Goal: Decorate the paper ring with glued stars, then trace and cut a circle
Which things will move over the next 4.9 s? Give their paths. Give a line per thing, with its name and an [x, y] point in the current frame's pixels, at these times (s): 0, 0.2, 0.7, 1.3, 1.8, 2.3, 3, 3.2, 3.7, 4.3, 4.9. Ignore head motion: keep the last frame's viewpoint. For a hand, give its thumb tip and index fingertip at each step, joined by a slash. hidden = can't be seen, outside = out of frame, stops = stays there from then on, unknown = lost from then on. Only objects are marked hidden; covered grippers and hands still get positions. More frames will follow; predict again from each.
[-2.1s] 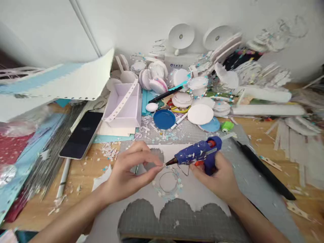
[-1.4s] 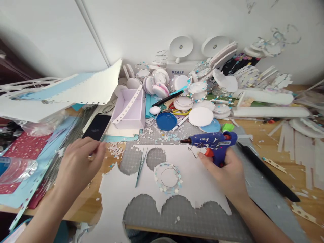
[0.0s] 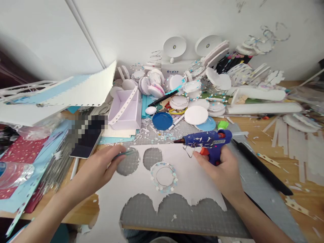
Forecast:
blue hot glue gun: [207, 140] [205, 141] [205, 140] [204, 140] [205, 140] [211, 132] [212, 125] [205, 127] [191, 132] stops
teal tweezers: [123, 155] [123, 166] [123, 167] [120, 165] [113, 163] [139, 156] [158, 162] [157, 162] [156, 167] stops
left hand: [124, 157]/[125, 156] [125, 165]/[124, 167] [126, 166]/[124, 169] [123, 163]/[121, 166] [119, 162]/[119, 166] [140, 155]/[137, 164] [165, 160]/[162, 168] [163, 161]/[162, 165] [163, 166]/[164, 170] stops
right hand: [194, 152]/[204, 154] [193, 152]/[203, 154] [194, 152]/[203, 153] [194, 152]/[203, 153] [194, 152]/[204, 153] [195, 150]/[198, 148] [185, 153]/[192, 147] [184, 152]/[193, 148] [178, 157]/[189, 154] stops

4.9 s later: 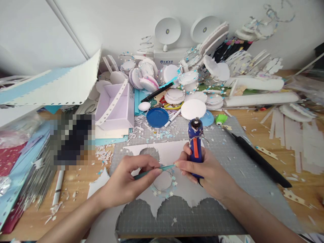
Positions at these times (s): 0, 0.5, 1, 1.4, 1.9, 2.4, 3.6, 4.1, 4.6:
blue hot glue gun: [195, 137] [196, 135] [212, 147] [212, 147] [212, 147] [226, 139] [245, 147] stops
teal tweezers: [152, 171] [149, 167] [150, 161] [152, 164] [153, 164] [154, 165] [156, 175] [161, 182] [166, 204]
tiny white paper star: [175, 164] [171, 159] [167, 152] [171, 156] [170, 156] [170, 157] [174, 152] [180, 151] [175, 149]
left hand: [159, 169]/[159, 176] [155, 165]/[155, 173] [151, 160]/[148, 171] [153, 163]/[151, 174] [154, 164]/[150, 176] [153, 164]/[151, 175] [163, 164]/[160, 181] [170, 168]/[171, 178] [174, 173]/[175, 183]
right hand: [175, 162]/[187, 157] [183, 154]/[190, 153] [200, 155]/[209, 159] [202, 155]/[209, 160] [203, 154]/[209, 160] [211, 147]/[221, 151] unknown

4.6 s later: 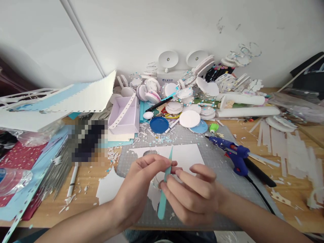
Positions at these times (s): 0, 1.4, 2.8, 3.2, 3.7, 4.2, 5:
teal tweezers: [165, 184] [185, 150] [184, 151] [183, 152] [182, 151] [184, 148] [193, 138]
tiny white paper star: [173, 145] [170, 164] [166, 163] [166, 163] [166, 163] hidden hidden
left hand: [171, 161]/[172, 168] [161, 164]/[157, 172] [163, 164]/[158, 173] [163, 164]/[158, 174] [163, 163]/[158, 173] [161, 161]/[155, 172] [156, 157]/[150, 171]
right hand: [167, 188]/[163, 190] [183, 149]/[184, 148] [182, 151]/[183, 150] [181, 151]/[182, 149] [181, 151]/[182, 148] [184, 145]/[185, 146] [190, 138]/[195, 136]

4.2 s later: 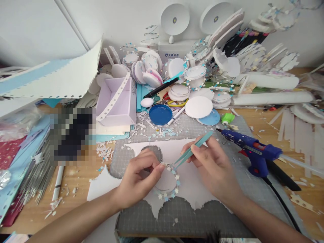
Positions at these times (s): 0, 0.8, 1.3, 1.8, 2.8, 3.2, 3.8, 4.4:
teal tweezers: [194, 148] [207, 135] [207, 136] [197, 141] [193, 142] [199, 141] [189, 153] [193, 153]
wire ring decorated with paper stars: [166, 182] [163, 177] [164, 180] [173, 185] stops
tiny blue paper star: hidden hidden hidden hidden hidden [180, 134] [162, 157] [162, 160]
left hand: [163, 165]/[155, 179] [157, 160]/[149, 177] [160, 163]/[151, 180] [164, 170]/[167, 183] [158, 160]/[163, 170] [158, 160]/[163, 169] [160, 161]/[162, 160] [159, 161]/[165, 164]
right hand: [194, 146]/[195, 146] [204, 136]/[209, 132] [198, 134]/[204, 137] [189, 139]/[191, 142] [187, 142]/[187, 143] [191, 140]/[192, 142] [187, 151]/[196, 155] [191, 152]/[200, 154]

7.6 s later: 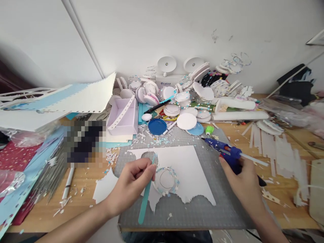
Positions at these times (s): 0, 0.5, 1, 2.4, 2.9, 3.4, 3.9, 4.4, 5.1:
blue hot glue gun: [228, 153] [239, 133] [198, 155] [229, 147] [226, 152] stops
teal tweezers: [147, 191] [147, 182] [147, 185] [147, 192] [150, 201] [165, 199] [194, 184] [192, 152] [185, 154]
tiny blue paper star: [155, 155] [158, 155] [160, 160] [160, 163] [158, 162] [164, 156] [170, 152] [172, 163] [166, 165]
left hand: [156, 165]/[149, 183] [159, 161]/[152, 176] [158, 167]/[146, 178] [160, 169]/[152, 188] [159, 171]/[160, 190] [167, 162]/[173, 181] [170, 158]/[169, 179] [162, 171]/[155, 182] [161, 172]/[152, 181]
right hand: [222, 159]/[230, 156] [216, 139]/[228, 146] [191, 160]/[196, 167] [216, 150]/[225, 156] [220, 159]/[228, 160] [216, 182]/[223, 183] [184, 168]/[175, 172] [185, 154]/[185, 154] [178, 157]/[178, 158]

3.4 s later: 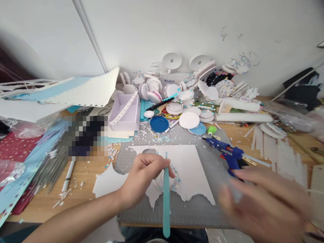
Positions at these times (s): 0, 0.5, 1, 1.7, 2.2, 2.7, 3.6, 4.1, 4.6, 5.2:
teal tweezers: [167, 196] [197, 182] [194, 150] [187, 153] [187, 152] [184, 152] [182, 153] [186, 148] [186, 151] [181, 153]
wire ring decorated with paper stars: [169, 179] [169, 179] [168, 177] [166, 177] [167, 177] [166, 177] [166, 177] [166, 175] stops
tiny blue paper star: [167, 153] [173, 150] [173, 161] [168, 163] [167, 163] [166, 164] hidden hidden hidden hidden
left hand: [170, 159]/[175, 179] [173, 155]/[170, 176] [163, 168]/[155, 179] [162, 169]/[153, 177] [161, 169]/[152, 177] [162, 169]/[153, 177] [161, 168]/[153, 177] [160, 165]/[150, 175] [158, 159]/[150, 172] [157, 160]/[150, 173]
right hand: [218, 181]/[226, 183] [187, 167]/[178, 169] [187, 153]/[187, 153] [180, 155]/[180, 156] [181, 154]/[181, 154] [178, 155]/[179, 155] [179, 154]/[178, 156] [184, 149]/[184, 149] [181, 153]/[182, 153] [180, 152]/[182, 155]

